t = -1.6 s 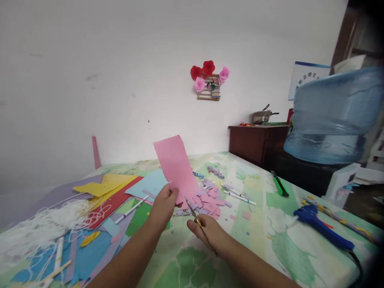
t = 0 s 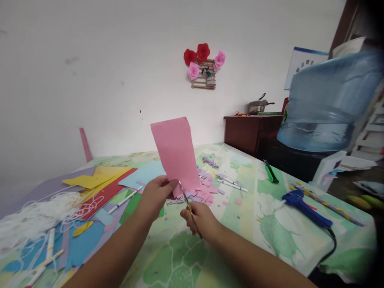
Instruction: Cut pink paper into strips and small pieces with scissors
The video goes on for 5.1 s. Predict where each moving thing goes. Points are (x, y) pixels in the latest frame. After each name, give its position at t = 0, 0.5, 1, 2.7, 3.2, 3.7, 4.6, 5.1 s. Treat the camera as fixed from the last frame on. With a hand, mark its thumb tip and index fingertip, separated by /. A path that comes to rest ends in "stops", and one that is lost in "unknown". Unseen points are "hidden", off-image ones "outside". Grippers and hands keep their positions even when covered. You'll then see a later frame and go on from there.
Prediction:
gold-handled scissors: (188, 205) (188, 206) (189, 203) hidden (200, 214) (208, 182) (211, 186) (226, 179)
pink paper sheet: (177, 155) (171, 152) (174, 152) (196, 206) (195, 189) (194, 176) (201, 204) (207, 181)
small pink paper strip: hidden hidden hidden hidden hidden hidden (185, 208) (177, 203)
left hand: (179, 180)/(178, 183) (178, 180)/(178, 184) (181, 181)/(182, 187) (182, 196)/(186, 188) unknown

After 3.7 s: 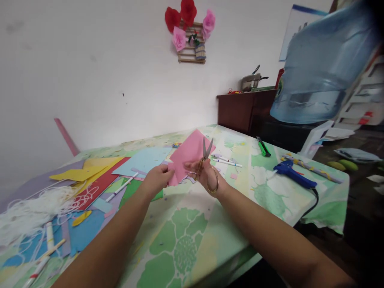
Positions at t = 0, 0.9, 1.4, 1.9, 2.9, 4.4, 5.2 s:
gold-handled scissors: (205, 159) (207, 164) (222, 155) (217, 150) (194, 173) stops
pink paper sheet: (190, 154) (199, 181) (203, 159) (209, 174) (202, 162) stops
small pink paper strip: hidden (183, 186) (174, 183) (176, 170) (181, 166) (181, 165) (182, 162)
left hand: (176, 171)/(173, 176) (188, 177)/(190, 179) (178, 174)/(179, 177) (180, 164)/(182, 168) (183, 165)/(184, 174) stops
right hand: (207, 159)/(193, 167) (198, 168)/(206, 172) (211, 155)/(210, 158) (209, 155)/(214, 160) (188, 186)/(202, 185) stops

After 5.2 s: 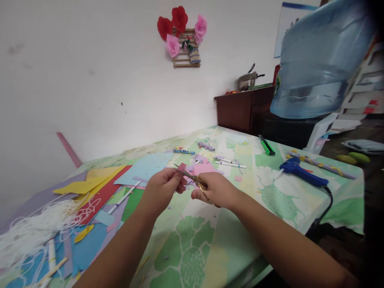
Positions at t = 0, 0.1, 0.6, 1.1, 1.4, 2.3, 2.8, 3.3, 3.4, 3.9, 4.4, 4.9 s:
small pink paper strip: (182, 170) (183, 170) (182, 172) (182, 173) (181, 174) (181, 175) (179, 176) stops
left hand: (183, 174)/(185, 182) (184, 175)/(186, 183) (185, 175)/(186, 181) (182, 178)/(184, 183) (183, 178)/(183, 186) (183, 180)/(183, 190) (180, 179)/(182, 183) (181, 178)/(181, 187) (181, 179)/(180, 189) (181, 176)/(181, 186) stops

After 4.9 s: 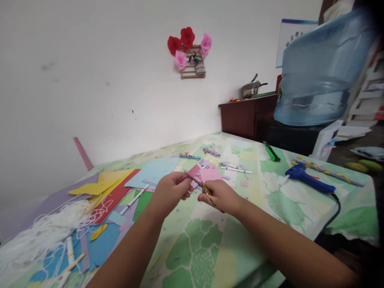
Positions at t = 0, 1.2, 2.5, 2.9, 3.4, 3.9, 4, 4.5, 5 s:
left hand: (191, 179)/(193, 186) (193, 178)/(195, 185) (190, 181)/(192, 188) (190, 181)/(191, 188) (191, 180)/(192, 185) (190, 182)/(191, 188) (190, 181)/(191, 188) (193, 179)/(193, 186) (188, 176)/(189, 179)

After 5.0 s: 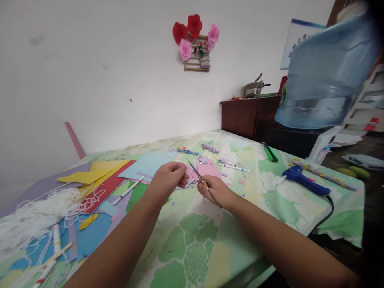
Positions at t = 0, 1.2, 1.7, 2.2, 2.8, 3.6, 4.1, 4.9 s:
gold-handled scissors: (201, 179) (204, 176) (201, 189) (203, 186) (205, 176) (210, 167) (216, 170) (209, 180)
small pink paper strip: (186, 170) (184, 170) (184, 186) (184, 202) (193, 197) (204, 191) (199, 186) (193, 183)
left hand: (187, 168)/(188, 171) (185, 167)/(185, 170) (175, 180)/(175, 184) (185, 203)/(182, 207) (212, 234)/(205, 237) (210, 192)/(211, 189) (205, 185)/(204, 186) (199, 182)/(198, 184)
right hand: (197, 184)/(201, 189) (199, 180)/(208, 182) (212, 195)/(211, 194) (213, 191)/(211, 193) (210, 186)/(210, 186) (206, 174)/(215, 177) (213, 180)/(220, 178) (207, 187)/(214, 188)

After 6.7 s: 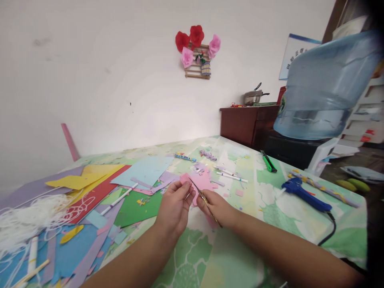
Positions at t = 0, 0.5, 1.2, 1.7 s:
left hand: (191, 182)/(187, 182) (193, 183)/(190, 187) (191, 180)/(191, 184) (193, 182)/(193, 187)
right hand: (196, 199)/(200, 206) (193, 199)/(194, 206) (194, 199)/(195, 206) (191, 204)/(189, 205)

